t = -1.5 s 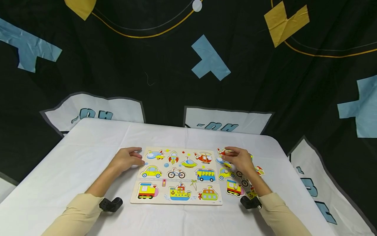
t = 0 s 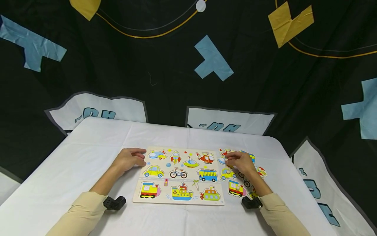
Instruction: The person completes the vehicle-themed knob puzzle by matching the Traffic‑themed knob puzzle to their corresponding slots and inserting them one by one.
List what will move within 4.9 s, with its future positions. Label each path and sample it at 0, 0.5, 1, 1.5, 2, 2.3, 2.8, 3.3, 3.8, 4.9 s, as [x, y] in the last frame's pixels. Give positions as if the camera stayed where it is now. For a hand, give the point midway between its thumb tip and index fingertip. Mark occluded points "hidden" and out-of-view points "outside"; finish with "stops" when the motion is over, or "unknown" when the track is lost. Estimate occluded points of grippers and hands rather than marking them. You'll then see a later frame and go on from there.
blue and white airplane puzzle piece: [226, 163] [225, 163] [226, 162] [226, 162] [225, 160] [223, 158] [217, 154] [205, 151] [190, 150] [161, 152]
right hand: [221, 158] [221, 159] [221, 159] [221, 158] [220, 156] [218, 154] [212, 151] [201, 149] [186, 147] [159, 149]

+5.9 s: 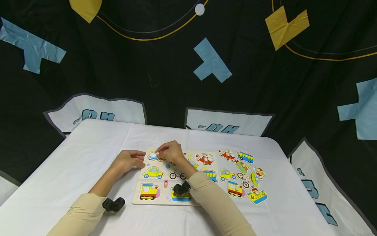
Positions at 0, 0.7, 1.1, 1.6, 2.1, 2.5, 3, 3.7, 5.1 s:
right hand: [153, 153] [152, 153] [152, 153] [152, 154] [153, 152] [162, 148] [179, 145] [212, 148] [253, 162]

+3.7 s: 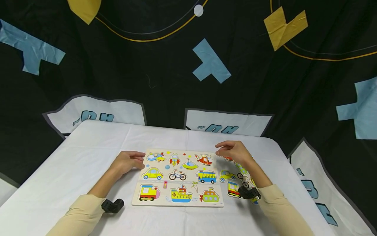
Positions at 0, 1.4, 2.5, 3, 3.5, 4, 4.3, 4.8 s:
red-finned rocket puzzle piece: [259, 172] [259, 172] [259, 172] [259, 172] [259, 172] [255, 167] [251, 163] [240, 161]
right hand: [211, 149] [253, 162] [252, 169] [251, 170] [251, 169] [251, 165] [247, 161] [235, 158]

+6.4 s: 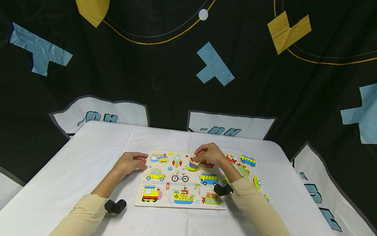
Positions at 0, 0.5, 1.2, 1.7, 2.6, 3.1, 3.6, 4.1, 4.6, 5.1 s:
red-finned rocket puzzle piece: [195, 159] [186, 159] [178, 161] stops
right hand: [190, 156] [182, 156] [175, 158] [173, 159] [173, 160] [173, 160] [173, 160] [183, 157] [202, 155] [218, 156]

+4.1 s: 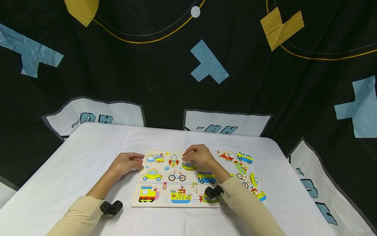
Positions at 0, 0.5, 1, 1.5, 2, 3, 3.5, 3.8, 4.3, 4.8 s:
right hand: [180, 156] [198, 154] [214, 154] [230, 159] [243, 164] [250, 176] stops

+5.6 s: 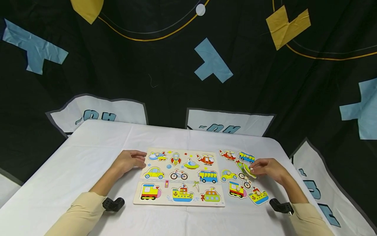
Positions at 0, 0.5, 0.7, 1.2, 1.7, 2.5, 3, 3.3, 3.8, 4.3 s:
yellow-green flying saucer puzzle piece: [250, 170] [242, 166] [239, 165] [229, 160] [219, 159] [204, 161] [198, 163] [195, 164] [192, 165] [191, 165]
right hand: [244, 168] [237, 164] [232, 162] [223, 158] [213, 156] [198, 159] [193, 160] [191, 161] [188, 162] [187, 163]

